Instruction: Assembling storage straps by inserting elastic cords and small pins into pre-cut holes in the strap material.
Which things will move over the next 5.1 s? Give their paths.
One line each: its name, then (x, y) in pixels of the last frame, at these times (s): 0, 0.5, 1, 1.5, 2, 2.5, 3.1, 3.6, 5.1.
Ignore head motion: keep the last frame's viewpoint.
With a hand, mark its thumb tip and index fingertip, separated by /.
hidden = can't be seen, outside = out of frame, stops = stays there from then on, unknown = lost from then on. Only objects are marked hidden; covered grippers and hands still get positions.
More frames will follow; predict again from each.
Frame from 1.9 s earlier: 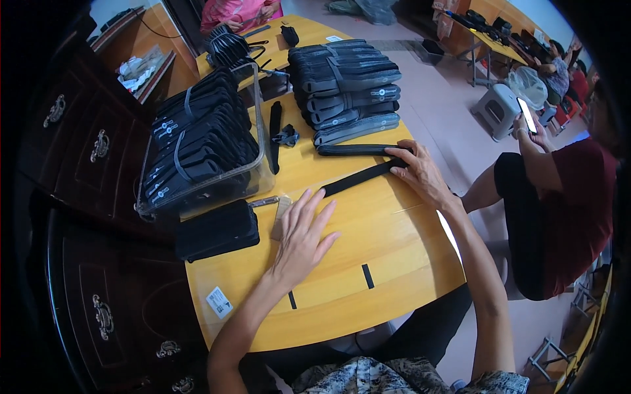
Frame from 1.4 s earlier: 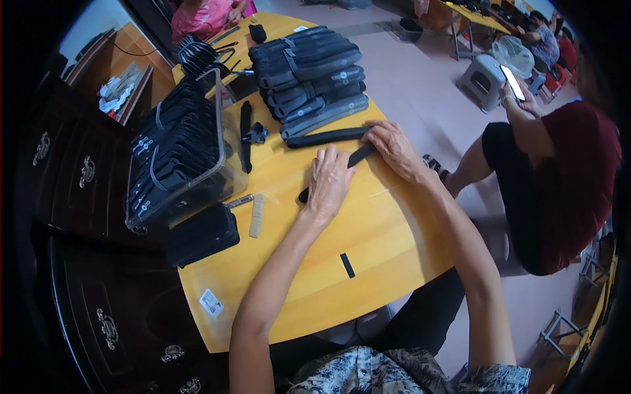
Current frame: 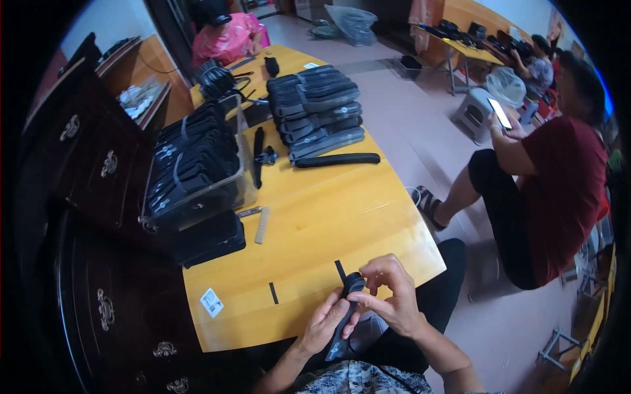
small stack of black straps: (344, 317) (332, 318) (323, 325) (321, 328) (321, 365) (327, 377) (334, 381) (331, 368) (308, 338)
left hand: (343, 299)/(358, 289) (333, 296)/(346, 293) (323, 301)/(339, 296) (313, 304)/(329, 293) (312, 333)/(331, 318) (314, 335)/(336, 334) (331, 333)/(350, 345) (307, 321)/(332, 336) (331, 344)/(316, 333)
right hand: (353, 295)/(361, 272) (344, 299)/(353, 281) (338, 315)/(344, 296) (335, 346)/(342, 335) (337, 352)/(331, 334) (334, 361)/(334, 345) (347, 354)/(345, 349) (335, 353)/(330, 338) (326, 293)/(315, 299)

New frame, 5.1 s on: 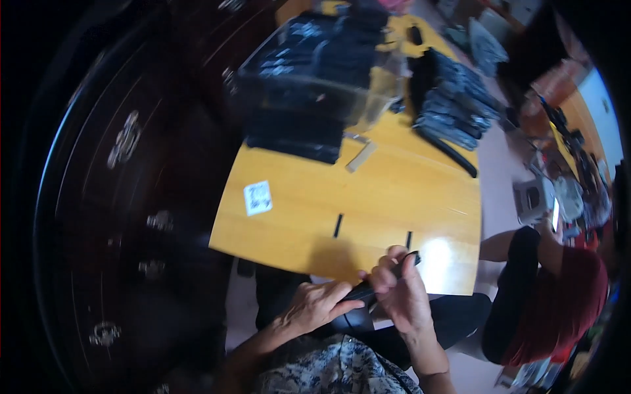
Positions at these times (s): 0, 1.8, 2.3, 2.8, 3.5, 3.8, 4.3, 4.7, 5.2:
small stack of black straps: (361, 291) (401, 320) (425, 315) (408, 289) (417, 288) (401, 282) (405, 274) (410, 284) (402, 281)
right hand: (411, 256)/(392, 257) (428, 278)/(420, 293) (472, 279)/(451, 286) (433, 277)/(445, 261) (431, 294)/(445, 285) (416, 280)/(431, 271) (418, 279)/(428, 271) (421, 287)/(432, 282) (404, 299)/(412, 295)

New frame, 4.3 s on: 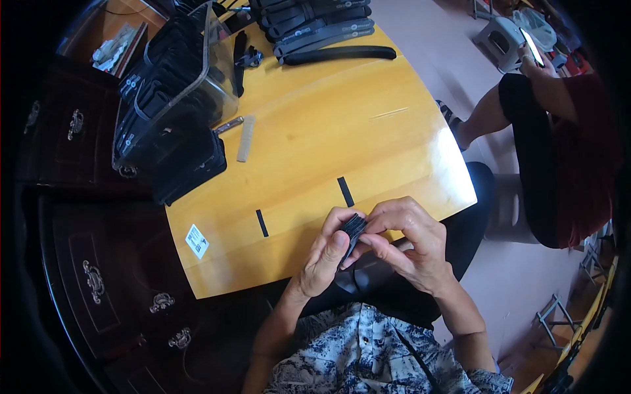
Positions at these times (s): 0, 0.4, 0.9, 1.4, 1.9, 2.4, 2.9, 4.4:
small stack of black straps: (346, 244) (353, 256) (349, 252) (324, 259) (340, 254) (353, 254) (344, 269) (344, 236)
wooden toothpick: (389, 112) (389, 112) (389, 112) (388, 114) (401, 202) (389, 220) (376, 224) (375, 211)
left hand: (341, 232)/(362, 218) (345, 248)/(371, 232) (342, 237)/(360, 232) (316, 222)/(344, 225) (334, 223)/(343, 213) (378, 228)/(364, 195) (362, 224)/(361, 199) (363, 219)/(356, 204)
right hand: (367, 241)/(373, 226) (374, 252)/(382, 240) (362, 272)/(371, 263) (394, 117)/(396, 110) (416, 206)/(411, 195) (404, 233)/(399, 221) (392, 238)/(386, 222) (390, 220)/(391, 211)

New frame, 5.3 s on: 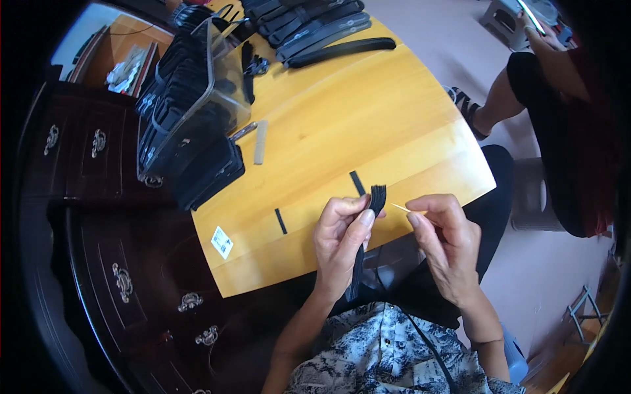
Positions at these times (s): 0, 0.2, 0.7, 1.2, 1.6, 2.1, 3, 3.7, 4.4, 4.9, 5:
small stack of black straps: (360, 251) (357, 252) (335, 223) (345, 219) (341, 220) (349, 217) (347, 214) (345, 216) (344, 224) (341, 221) (340, 219)
wooden toothpick: (404, 209) (386, 209) (389, 202) (397, 209) (397, 209) (409, 204) (414, 208) hidden hidden hidden hidden
left hand: (368, 214)/(367, 207) (368, 215)/(361, 193) (369, 220)/(361, 184) (390, 226)/(381, 181) (390, 224)/(383, 182) (397, 219)/(392, 181) (396, 219)/(398, 193) (380, 207)/(374, 202) (383, 209)/(376, 209) (375, 216)/(374, 199) (373, 214)/(371, 197)
right hand: (411, 215)/(413, 209) (401, 222)/(400, 208) (402, 219)/(401, 197) (414, 227)/(405, 202) (416, 225)/(406, 203) (428, 217)/(423, 203) (421, 212)/(420, 212) (405, 205)/(403, 213) (398, 225)/(406, 219) (400, 212)/(410, 208) (401, 212)/(410, 209)

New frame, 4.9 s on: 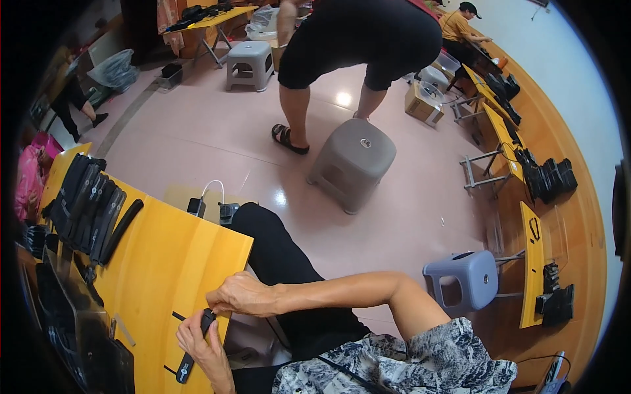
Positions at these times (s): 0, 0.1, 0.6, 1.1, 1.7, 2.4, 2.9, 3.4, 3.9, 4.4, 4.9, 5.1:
small stack of black straps: (196, 346) (196, 345) (195, 347) (196, 346) (197, 347) (193, 349) (192, 350) (192, 351) (189, 349) (197, 374) (188, 386) (185, 373)
left hand: (213, 326)/(201, 317) (212, 325)/(198, 317) (216, 326)/(202, 320) (219, 323)/(202, 314) (226, 324)/(206, 313) (219, 328)/(200, 310) (214, 325)/(199, 310) (213, 321)/(201, 308) (210, 330)/(190, 319) (205, 377)/(192, 355) (233, 358)/(210, 344) (239, 348)/(220, 335)
right hand: (219, 312)/(224, 303) (219, 311)/(224, 304) (218, 311)/(216, 305) (222, 312)/(228, 320) (235, 310)/(227, 307) (208, 324)/(226, 312) (202, 319)/(220, 317) (201, 317)/(220, 315) (202, 316)/(226, 324) (209, 371)/(231, 365) (224, 340)/(253, 358) (228, 334)/(252, 353)

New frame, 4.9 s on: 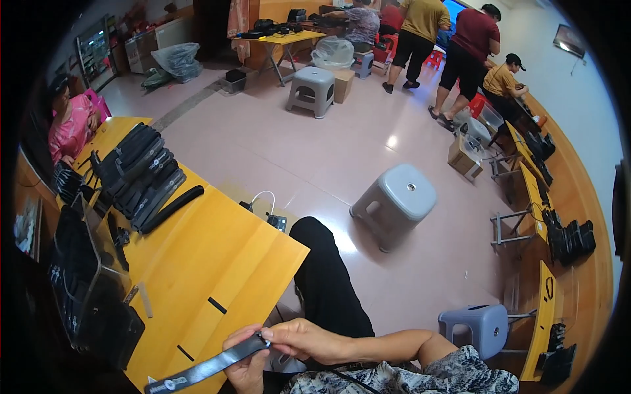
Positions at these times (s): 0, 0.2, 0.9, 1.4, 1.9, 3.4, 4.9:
small stack of black straps: (210, 367) (211, 355) (214, 361) (202, 346) (197, 357) (215, 383) (188, 363)
wooden toothpick: hidden hidden hidden (267, 325) hidden (242, 338) (227, 328)
left hand: (268, 350)/(246, 333) (275, 343)/(257, 327) (256, 340)/(242, 328) (246, 336)/(237, 329) (247, 342)/(234, 334) (241, 340)/(225, 333) (226, 334)/(222, 328)
right hand: (266, 331)/(287, 354) (270, 327)/(287, 349) (262, 326)/(281, 345) (271, 328)/(274, 323) (264, 345)/(259, 336) (249, 340)/(253, 335) (233, 325)/(239, 321)

